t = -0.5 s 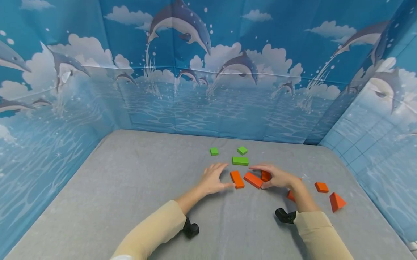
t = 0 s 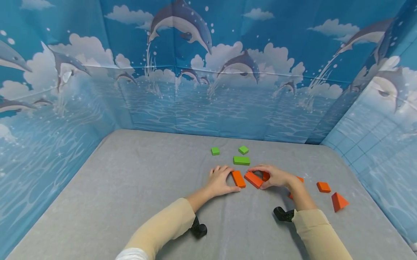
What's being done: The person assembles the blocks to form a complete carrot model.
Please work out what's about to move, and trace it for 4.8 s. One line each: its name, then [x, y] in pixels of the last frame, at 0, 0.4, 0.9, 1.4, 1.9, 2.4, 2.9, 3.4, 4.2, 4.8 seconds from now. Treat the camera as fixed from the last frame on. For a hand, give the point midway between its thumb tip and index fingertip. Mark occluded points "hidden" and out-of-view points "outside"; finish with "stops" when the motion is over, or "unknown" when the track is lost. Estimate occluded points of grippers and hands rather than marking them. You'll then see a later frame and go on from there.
orange rectangular block: [238, 179] [235, 178] [215, 178] stops
red-orange rectangular block: [254, 180] [254, 180] [254, 180] [253, 179] [233, 179] [222, 179] stops
orange rectangular block: [266, 176] [266, 176] [266, 176] [266, 176] [266, 176] [266, 176] [266, 176] [266, 176] [266, 173] [234, 176]
left hand: [244, 179] [240, 177] [220, 178] stops
right hand: [261, 179] [260, 179] [260, 179] [259, 178] [240, 178] [228, 181] [227, 181] [257, 166] [274, 173] [243, 176]

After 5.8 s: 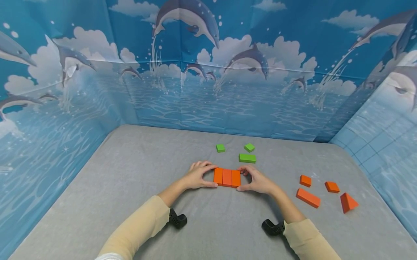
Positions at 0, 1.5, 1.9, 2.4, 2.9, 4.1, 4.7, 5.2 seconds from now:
small orange square block: [306, 181] [305, 179] [303, 178] [262, 171] [224, 187] [222, 189] stops
right hand: [243, 180] [312, 181] [310, 179] [270, 173] [231, 188] [230, 191] [236, 184] [299, 167]

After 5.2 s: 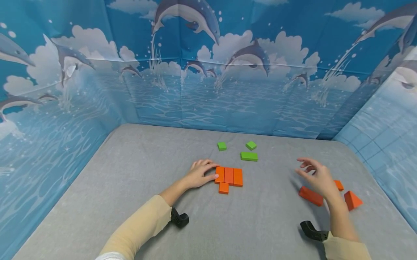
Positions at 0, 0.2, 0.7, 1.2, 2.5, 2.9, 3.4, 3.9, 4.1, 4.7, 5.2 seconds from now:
small orange square block: [338, 186] [337, 185] [336, 184] [336, 185] [251, 180] [237, 189] [233, 189] stops
right hand: [302, 165] [323, 170] [342, 184] [343, 184] [258, 183] [243, 190] [240, 191] [240, 191] [239, 191] [253, 184] [307, 189]

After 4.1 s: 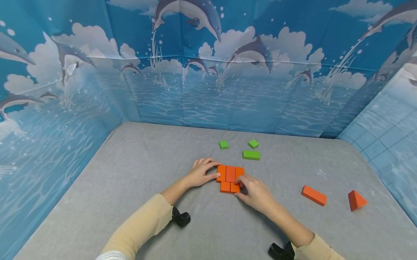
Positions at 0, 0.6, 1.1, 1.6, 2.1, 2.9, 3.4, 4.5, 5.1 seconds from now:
red-orange rectangular block: [314, 195] [314, 195] [314, 195] [315, 195] [299, 191] [234, 198] [230, 198] stops
right hand: [241, 190] [255, 183] [310, 188] [324, 198] [309, 193] [244, 199] [241, 201] [241, 200] [260, 186]

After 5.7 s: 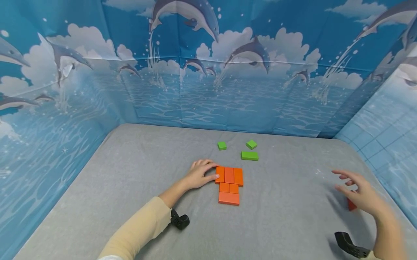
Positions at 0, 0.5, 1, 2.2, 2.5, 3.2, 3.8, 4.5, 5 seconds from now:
orange triangular block: [352, 204] [352, 204] [354, 199] [264, 180] [241, 193] [230, 203] stops
right hand: [338, 177] [359, 195] [355, 197] [273, 182] [250, 196] [238, 208] [237, 208] [237, 208] [257, 169]

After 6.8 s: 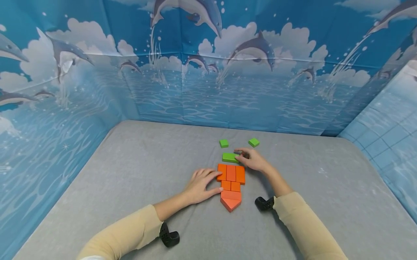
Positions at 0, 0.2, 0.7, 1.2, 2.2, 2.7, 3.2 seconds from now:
small green square block: [254, 142] [254, 142] [254, 142] [254, 142] [254, 142] [250, 145] [243, 156]
right hand: [241, 155] [241, 156] [242, 159] [240, 161] [263, 144] [260, 147] [253, 157]

